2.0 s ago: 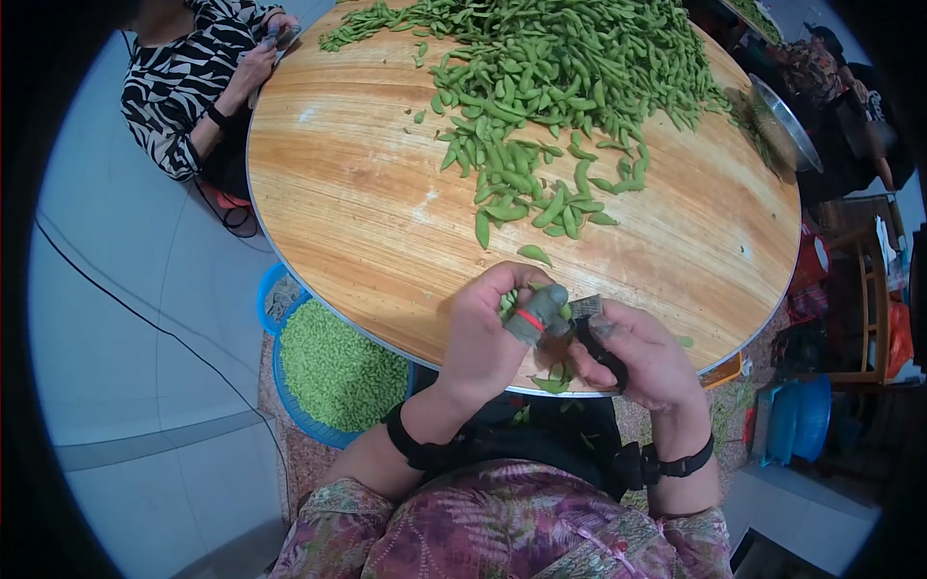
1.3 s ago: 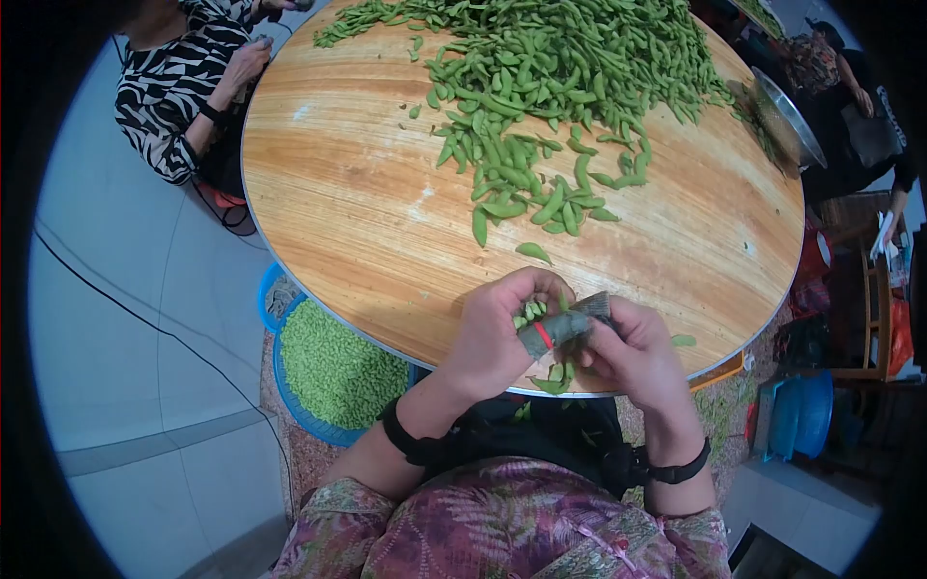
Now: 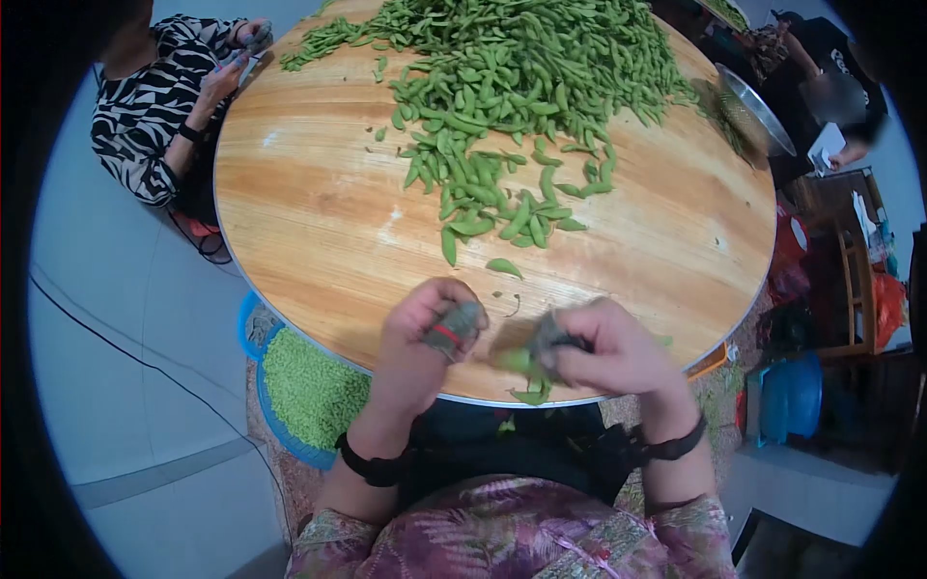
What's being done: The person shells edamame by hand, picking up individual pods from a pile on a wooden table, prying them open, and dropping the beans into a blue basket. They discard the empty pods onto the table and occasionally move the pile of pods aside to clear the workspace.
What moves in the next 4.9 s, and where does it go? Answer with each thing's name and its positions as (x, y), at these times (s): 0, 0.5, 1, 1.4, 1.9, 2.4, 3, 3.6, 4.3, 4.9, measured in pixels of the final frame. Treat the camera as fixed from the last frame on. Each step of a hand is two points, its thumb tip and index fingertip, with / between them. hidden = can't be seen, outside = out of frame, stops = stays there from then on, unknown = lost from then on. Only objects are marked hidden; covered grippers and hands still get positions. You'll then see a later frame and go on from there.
small black-handled shelling blade: (559, 342) (541, 284) (561, 337) (553, 352) (564, 305) (576, 338) (585, 327) (592, 317) (569, 334) (593, 319)
green edamame pod: (504, 266) (512, 289) (530, 315) (529, 332) (540, 313) (546, 357) (558, 343) hidden hidden hidden
green edamame pod: hidden hidden hidden hidden hidden hidden (538, 217) (553, 312) (548, 342) (555, 325)
handful of shelled green beans: hidden hidden hidden hidden (495, 307) hidden hidden hidden hidden (512, 329)
left hand: (482, 333)/(485, 315) (493, 320)/(486, 274) (508, 314)/(505, 291) (519, 340)/(520, 305) (525, 323)/(531, 290) (534, 365)/(545, 335) (520, 346)/(539, 313) (545, 342)/(550, 308) (549, 347)/(556, 330) (546, 342)/(554, 316)
right hand: (548, 362)/(541, 363) (525, 303)/(545, 286) (556, 320)/(546, 345) (545, 325)/(533, 338) (551, 313)/(545, 321) (565, 353)/(566, 367) (548, 237)/(565, 236) (572, 324)/(565, 337) (560, 345)/(549, 352) (567, 336)/(560, 341)

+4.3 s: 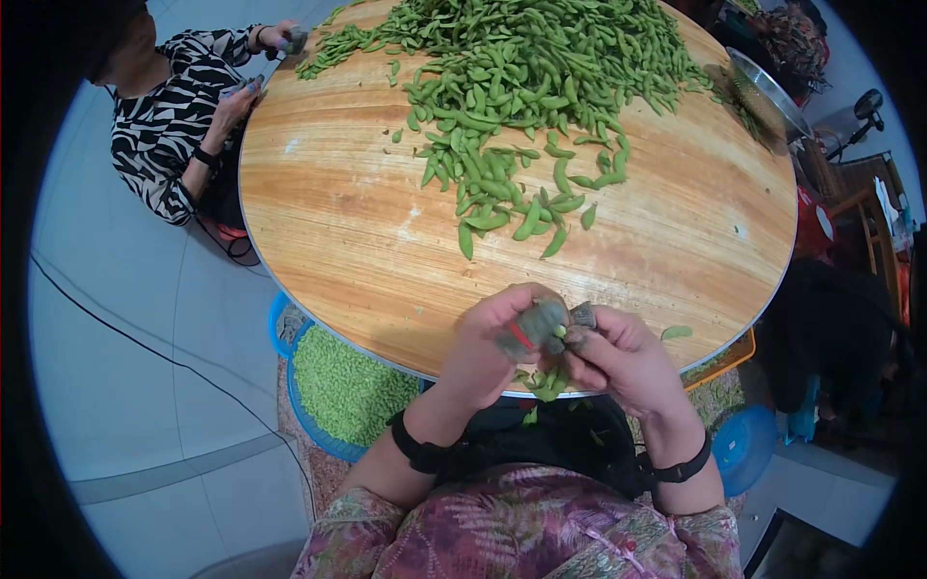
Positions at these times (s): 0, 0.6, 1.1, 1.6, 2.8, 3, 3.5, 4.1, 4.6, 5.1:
small black-handled shelling blade: (581, 324) (605, 309) (593, 324) (573, 299) (594, 279) (585, 332) (583, 331) (585, 310) (589, 304) (593, 298)
green edamame pod: (559, 331) (568, 315) (554, 319) (538, 309) hidden hidden hidden hidden hidden hidden
green edamame pod: (555, 242) (555, 242) (555, 242) (555, 242) (552, 281) (556, 308) (558, 315) (557, 304) (565, 337) hidden
green edamame pod: hidden hidden (525, 225) (525, 225) (525, 225) (525, 225) (525, 225) (525, 225) (533, 235) (556, 318)
handful of shelled green beans: hidden (524, 320) (516, 323) (506, 313) (507, 308) (507, 307) (513, 321) (525, 311) (528, 320) (532, 330)
left hand: (558, 336)/(566, 319) (558, 332)/(565, 307) (546, 334)/(546, 309) (519, 312)/(519, 282) (527, 299)/(531, 276) (539, 309)/(547, 286) (546, 316)/(542, 303) (556, 322)/(555, 304) (520, 336)/(532, 285) (549, 335)/(553, 292)
right hand: (572, 335)/(561, 343) (580, 326)/(574, 331) (573, 336)/(574, 331) (554, 315)/(559, 318) (574, 296)/(578, 288) (576, 318)/(569, 338) (582, 322)/(571, 345) (582, 311)/(574, 326) (564, 250)/(560, 241) (568, 311)/(567, 317)

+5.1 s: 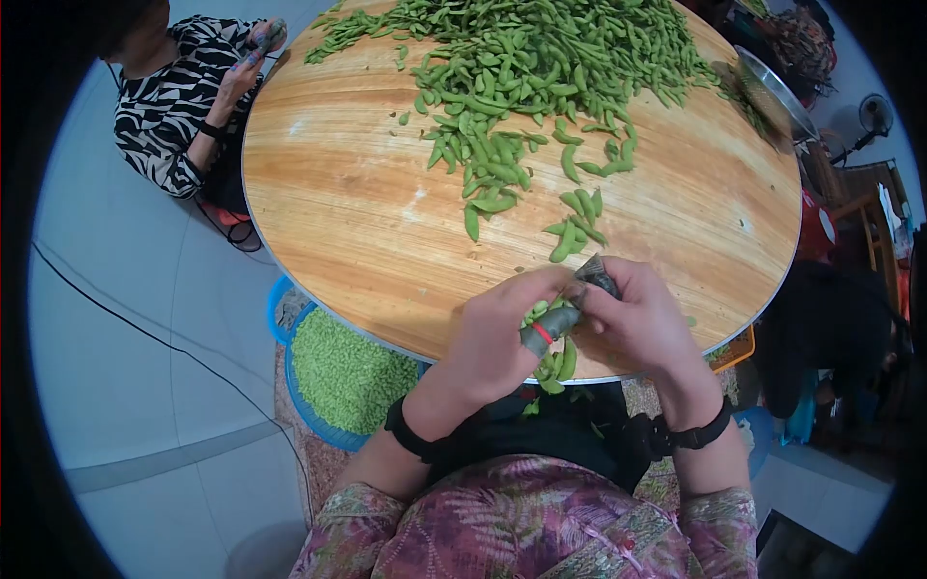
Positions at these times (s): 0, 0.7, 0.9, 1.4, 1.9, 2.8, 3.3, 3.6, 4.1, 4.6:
small black-handled shelling blade: (600, 281) (600, 291) (580, 278) (591, 294) (602, 311) (608, 300) (619, 289) (615, 325) (616, 242) (639, 266)
green edamame pod: (562, 300) (568, 323) hidden hidden hidden hidden hidden hidden hidden hidden
green edamame pod: (563, 245) (563, 245) (563, 245) (560, 252) (578, 304) (564, 284) (576, 304) (595, 335) (573, 315) hidden
green edamame pod: hidden hidden hidden hidden (589, 231) (589, 231) (589, 231) (589, 231) (588, 230) (582, 276)
handful of shelled green beans: (537, 311) (494, 282) (515, 302) (520, 298) (526, 293) (541, 295) (558, 310) (539, 306) (505, 300) (537, 294)
left hand: (555, 317)/(559, 273) (514, 293)/(507, 268) (545, 312)/(535, 290) (515, 303)/(531, 286) (554, 301)/(572, 279) (573, 309)/(573, 282) (570, 309)/(580, 270) (570, 343)/(601, 306) (513, 262)/(513, 259) (574, 296)/(578, 287)
right hand: (574, 293)/(572, 300) (582, 313)/(578, 325) (555, 291)/(552, 288) (561, 256)/(587, 251) (593, 296)/(585, 313) (590, 304)/(587, 317) (603, 291)/(596, 283) (611, 305)/(596, 308) (614, 249)/(626, 242) (622, 279)/(613, 277)

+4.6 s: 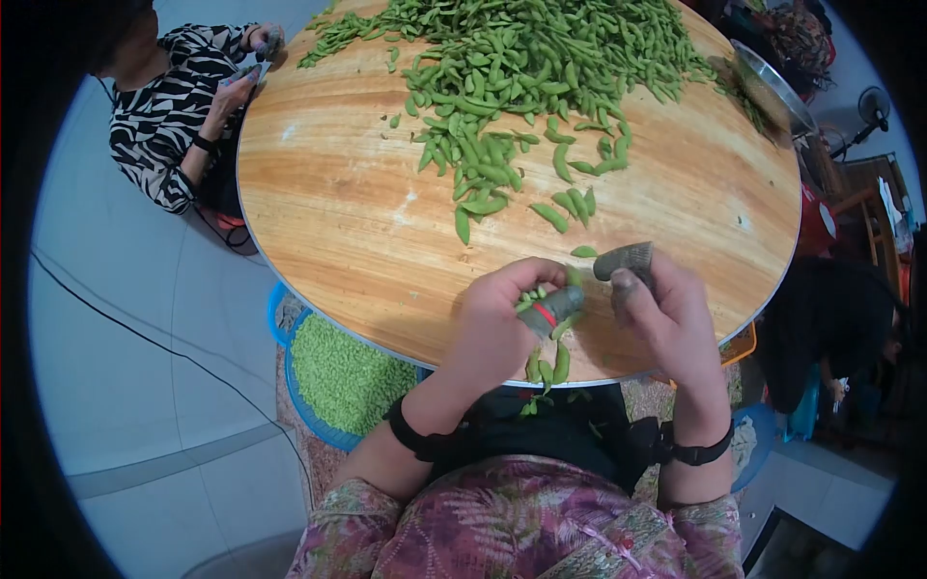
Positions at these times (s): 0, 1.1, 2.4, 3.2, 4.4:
small black-handled shelling blade: (632, 269) (591, 324) (599, 275) (603, 295) (647, 265)
green edamame pod: (574, 279) (568, 294) (563, 285) (556, 305) (572, 319)
handful of shelled green beans: (529, 298) (525, 331) (528, 297) (525, 310) hidden
left hand: (566, 300)/(571, 290) (548, 310)/(551, 280) (567, 304)/(569, 249) (556, 322)/(547, 304) (541, 331)/(549, 313)
right hand: (614, 282)/(605, 281) (590, 305)/(576, 324) (580, 280)/(574, 275) (572, 303)/(579, 301) (625, 270)/(629, 263)

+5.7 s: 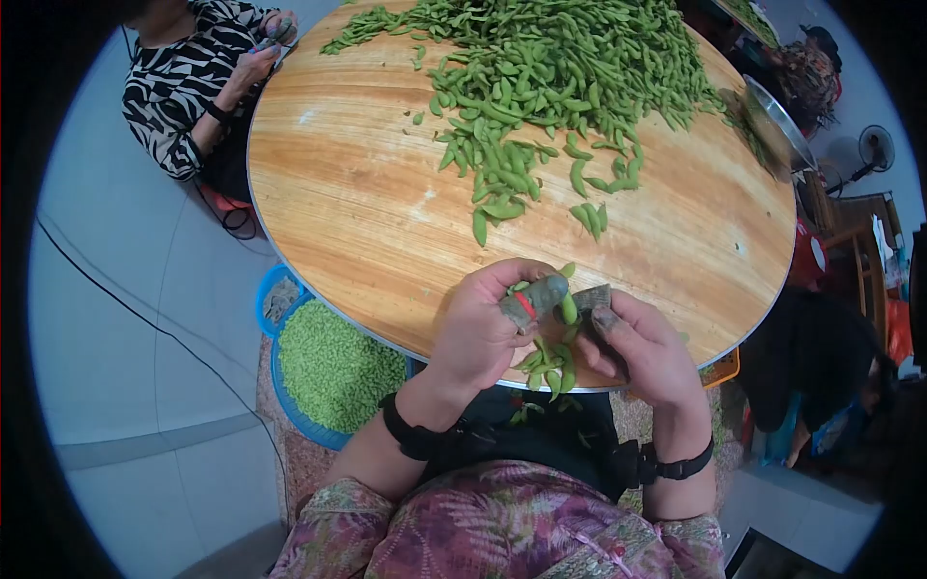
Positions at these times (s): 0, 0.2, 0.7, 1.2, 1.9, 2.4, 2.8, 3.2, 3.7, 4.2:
small black-handled shelling blade: (601, 333) (594, 329) (611, 297) (600, 276) (613, 312) (577, 366) (594, 344) (647, 215) (642, 257) (632, 309)
green edamame pod: (568, 304) (566, 309) (573, 278) (566, 269) hidden hidden hidden hidden hidden hidden
green edamame pod: hidden hidden hidden hidden hidden hidden (602, 218) (602, 218) (603, 223) (604, 296)
handful of shelled green beans: (517, 289) (513, 295) (545, 288) (543, 309) (541, 333) (493, 349) (315, 352) hidden hidden hidden
bunch of empty green pod shells: (549, 366) (549, 366) (549, 366) (549, 366) (566, 359) (544, 414) hidden hidden hidden hidden
left hand: (546, 307)/(555, 279) (555, 295)/(558, 287) (584, 300)/(591, 279) (551, 276)/(567, 254) (546, 343)/(550, 325) (512, 360)/(526, 355) (307, 343)/(313, 338) (347, 371)/(360, 362) (602, 356)/(611, 332) (583, 308)/(593, 281)
right hand: (596, 308)/(586, 333) (592, 313)/(582, 334) (595, 302)/(584, 310) (584, 279)/(587, 287) (597, 317)/(606, 315) (568, 384)/(580, 372) (589, 361)/(587, 350) (641, 220)/(638, 210) (625, 246)/(623, 230) (610, 309)/(608, 305)

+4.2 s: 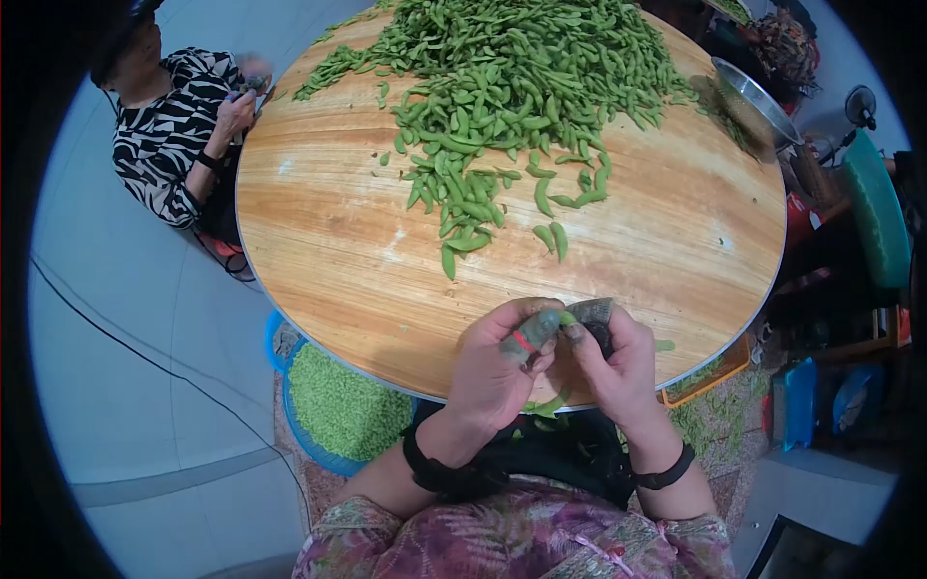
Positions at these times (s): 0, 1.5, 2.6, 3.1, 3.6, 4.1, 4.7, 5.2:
small black-handled shelling blade: (595, 329) (557, 326) (606, 294) (571, 355) (583, 337) (569, 335) (571, 283) (560, 333)
green edamame pod: (566, 318) (528, 315) hidden hidden hidden hidden hidden hidden
green edamame pod: hidden hidden (559, 287) (540, 330) (545, 313) (538, 327) hidden hidden
green edamame pod: (559, 240) (559, 240) (559, 240) (559, 240) (559, 240) (559, 240) (539, 296) (515, 319)
left hand: (544, 334)/(551, 306) (527, 328)/(526, 312) (541, 338)/(551, 309) (531, 316)/(540, 307) (556, 334)/(552, 317) (536, 315)/(543, 296) (459, 319)/(479, 300) (519, 311)/(521, 299)
right hand: (572, 331)/(570, 327) (548, 329)/(543, 342) (584, 307)/(597, 291) (566, 337)/(555, 358) (567, 341)/(561, 346) (557, 335)/(553, 337) (580, 300)/(583, 286) (555, 322)/(549, 341)

